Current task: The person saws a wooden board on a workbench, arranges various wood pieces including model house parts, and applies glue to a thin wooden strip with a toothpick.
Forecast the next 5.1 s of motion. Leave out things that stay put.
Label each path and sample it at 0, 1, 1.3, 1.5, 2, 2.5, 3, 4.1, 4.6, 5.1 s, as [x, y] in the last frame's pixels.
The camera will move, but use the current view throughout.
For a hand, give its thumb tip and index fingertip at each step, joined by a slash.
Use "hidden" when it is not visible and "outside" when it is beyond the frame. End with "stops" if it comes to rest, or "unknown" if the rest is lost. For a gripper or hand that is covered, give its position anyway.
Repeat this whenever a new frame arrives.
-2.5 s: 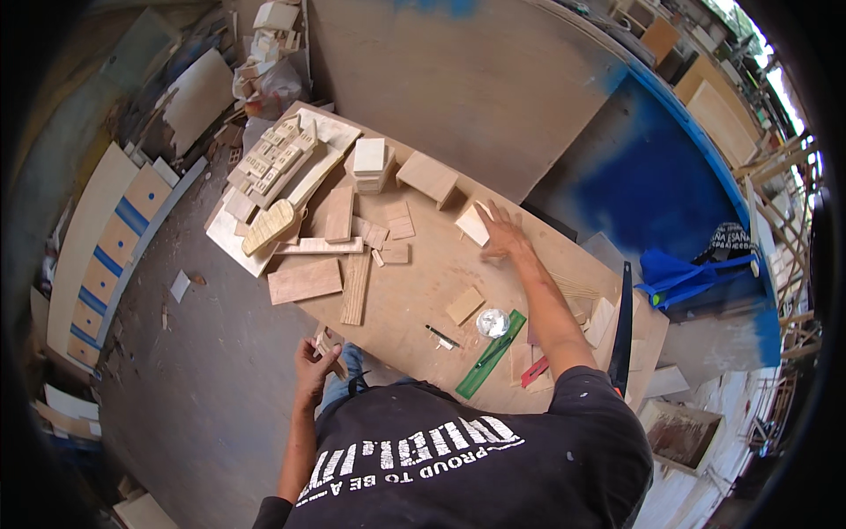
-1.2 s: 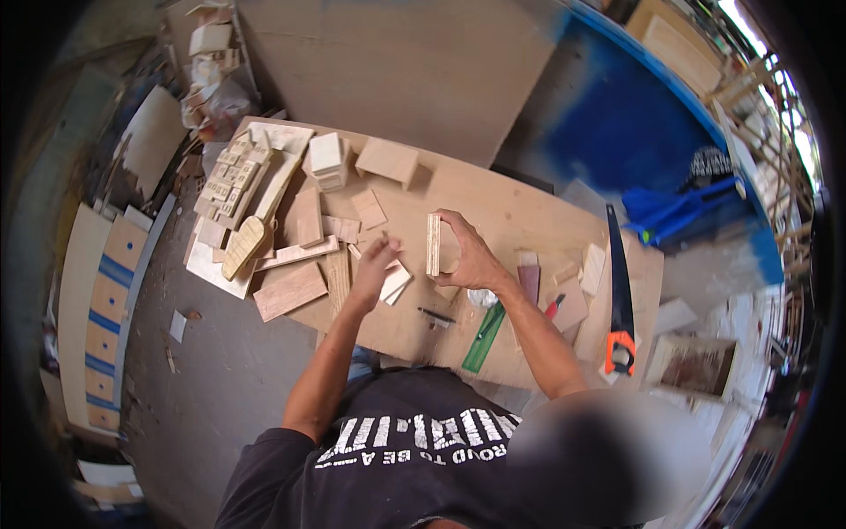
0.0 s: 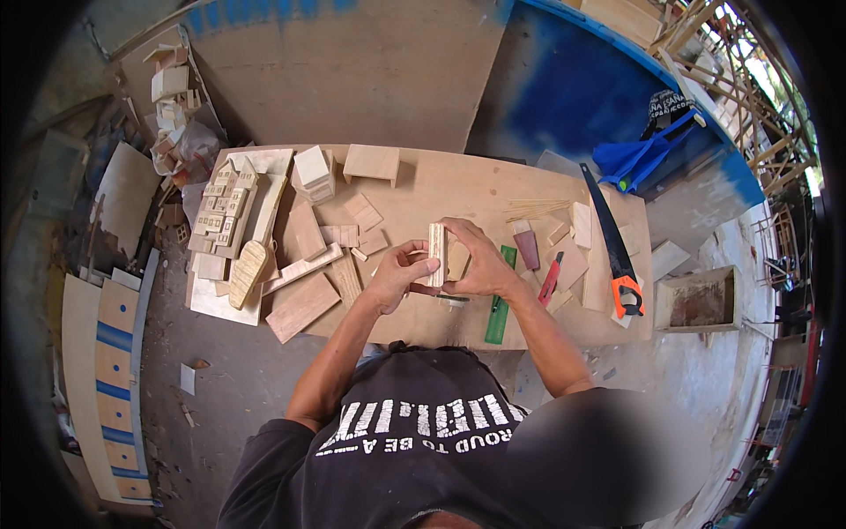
pale square plywood block: [436, 254] [433, 256] [430, 254] [420, 244] [445, 254] [442, 259] [447, 258] [430, 269] [402, 308] [395, 315]
left hand: [436, 260]/[436, 248] [414, 257]/[426, 245] [413, 260]/[428, 246] [403, 253]/[409, 236] [413, 265]/[428, 254] [430, 293]/[428, 259] [437, 283]/[445, 244] [429, 267]/[426, 262] [398, 306]/[399, 300] [395, 311]/[398, 309]
right hand: [441, 286]/[439, 225] [429, 289]/[454, 212] [423, 295]/[444, 211] [428, 285]/[445, 228] [472, 249]/[462, 261] [451, 280]/[462, 278] [449, 279]/[462, 276] [546, 282]/[550, 281] [475, 303]/[473, 297] [451, 302]/[444, 292]

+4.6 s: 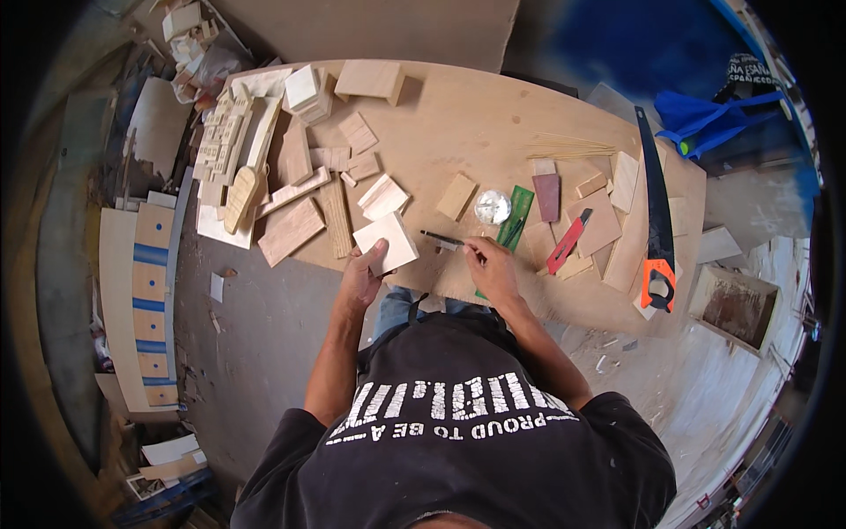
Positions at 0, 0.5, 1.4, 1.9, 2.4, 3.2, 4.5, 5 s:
pale square plywood piece: hidden hidden hidden hidden hidden hidden [443, 197] [429, 175]
black pencil: [442, 238] [436, 236] [413, 259] [422, 262] [408, 278] [453, 235] stops
left hand: [379, 241]/[385, 234] [375, 246]/[382, 243] [378, 251]/[383, 249] [377, 252]/[383, 249] [377, 251]/[383, 249] [376, 246]/[379, 241] [384, 247]/[389, 242] [393, 275]/[375, 237]
right hand: [470, 249]/[469, 241] [451, 240]/[446, 227] [409, 259]/[408, 249] [414, 260]/[415, 253] [404, 272]/[402, 261] [454, 232]/[455, 232] [443, 232]/[462, 186] [439, 199]/[449, 156]

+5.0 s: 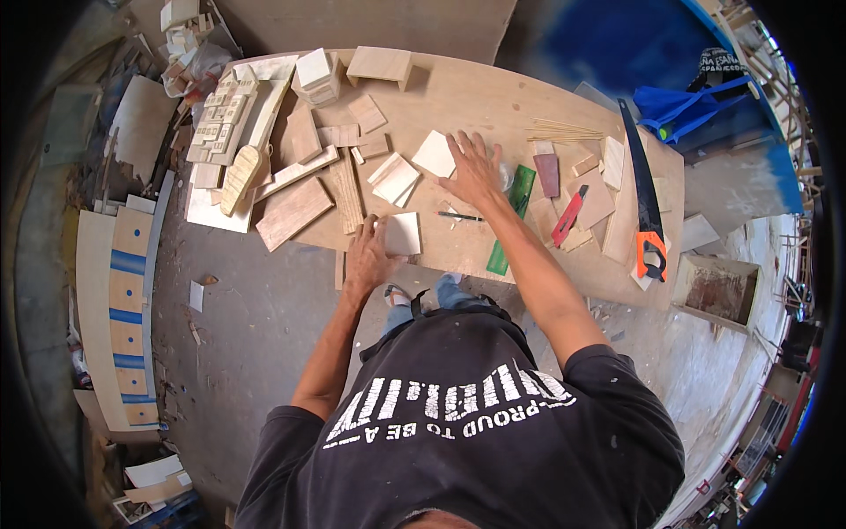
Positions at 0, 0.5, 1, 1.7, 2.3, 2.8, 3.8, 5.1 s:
pale square plywood block: [400, 234] [420, 237] [422, 242] [421, 240] [427, 242] [419, 235] stops
red utility knife: [570, 217] [578, 203] [447, 254] [430, 250] [461, 252] [435, 260] [434, 251] [433, 251]
left hand: [400, 256]/[382, 217] [418, 264]/[413, 218] [424, 268]/[419, 220] [425, 268]/[421, 221] [425, 269]/[421, 223] [407, 228]/[406, 224] stops
right hand: [444, 178]/[453, 137] [563, 211]/[584, 198] [452, 259]/[457, 241] [437, 252]/[443, 232] [464, 256]/[470, 241] [432, 266]/[441, 256] [431, 259]/[437, 260] [430, 259]/[437, 258]

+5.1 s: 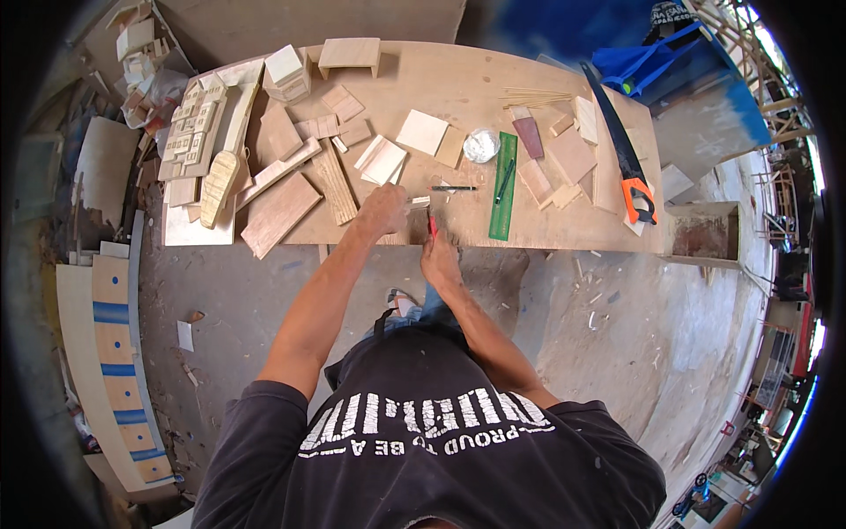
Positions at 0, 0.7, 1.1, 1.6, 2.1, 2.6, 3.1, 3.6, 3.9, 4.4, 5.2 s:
left hand: [403, 212]/[397, 207] [404, 208]/[394, 200] [402, 216]/[394, 202] [421, 248]/[407, 205] [410, 213]/[410, 203] [425, 208]/[413, 217] [425, 216]/[419, 219] [423, 216]/[422, 216] [425, 214]/[421, 216] [427, 214]/[419, 221] [425, 208]/[416, 214]
right hand: [428, 238]/[435, 236] [434, 245]/[441, 242] [425, 238]/[433, 235] [443, 243]/[441, 241] [445, 230]/[445, 229] [439, 237]/[443, 232] [438, 250]/[442, 246] stops

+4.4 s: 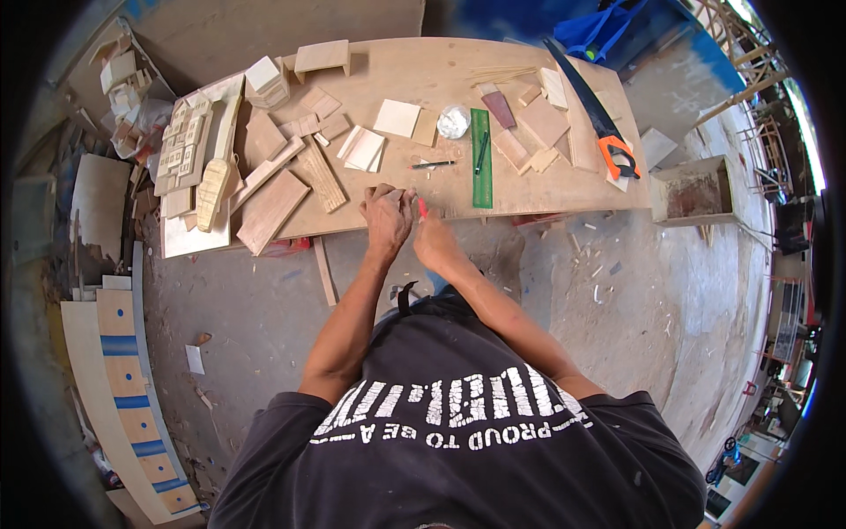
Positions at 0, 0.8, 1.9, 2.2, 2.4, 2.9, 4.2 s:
pale square plywood block: [406, 202] [407, 201] [391, 195] [389, 226] [409, 216] [386, 105] [394, 84]
red utility knife: [422, 209] [425, 213] [520, 158] [542, 145] stops
left hand: [411, 192]/[404, 200] [408, 187]/[400, 195] [393, 172]/[378, 186] [377, 190]/[373, 219] [399, 192]/[387, 206] [313, 152]/[290, 142] [296, 210]/[288, 201]
right hand: [418, 221]/[428, 220] [422, 224]/[429, 223] [516, 173]/[527, 163] [505, 169]/[513, 146] [430, 223]/[412, 172] [394, 134]/[393, 99] [405, 105]/[384, 73]

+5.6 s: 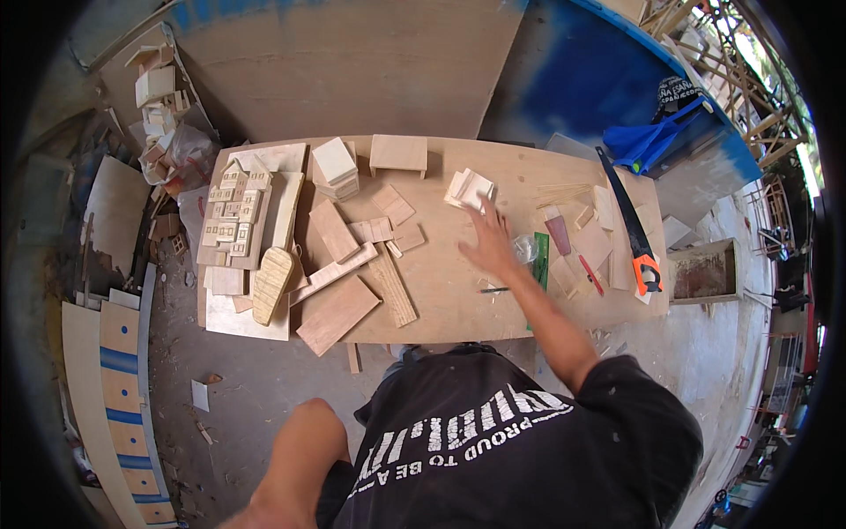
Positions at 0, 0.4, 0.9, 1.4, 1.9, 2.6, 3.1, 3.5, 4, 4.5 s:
small pale wooden box block: [333, 160] [333, 160] [327, 158] [335, 163] [331, 162] [315, 139] [330, 161] stops
left hand: outside [326, 270]/[325, 267] [325, 176]/[316, 158] [332, 186]/[325, 154] [327, 182]/[323, 156] [311, 161]/[309, 133] [323, 181]/[327, 155] [326, 188]/[332, 143] [328, 190]/[331, 138] [335, 154]/[311, 139]
right hand: [463, 250]/[466, 211] [502, 349]/[510, 331] [506, 387]/[515, 377] [495, 441]/[503, 440] [508, 409]/[505, 406] stops

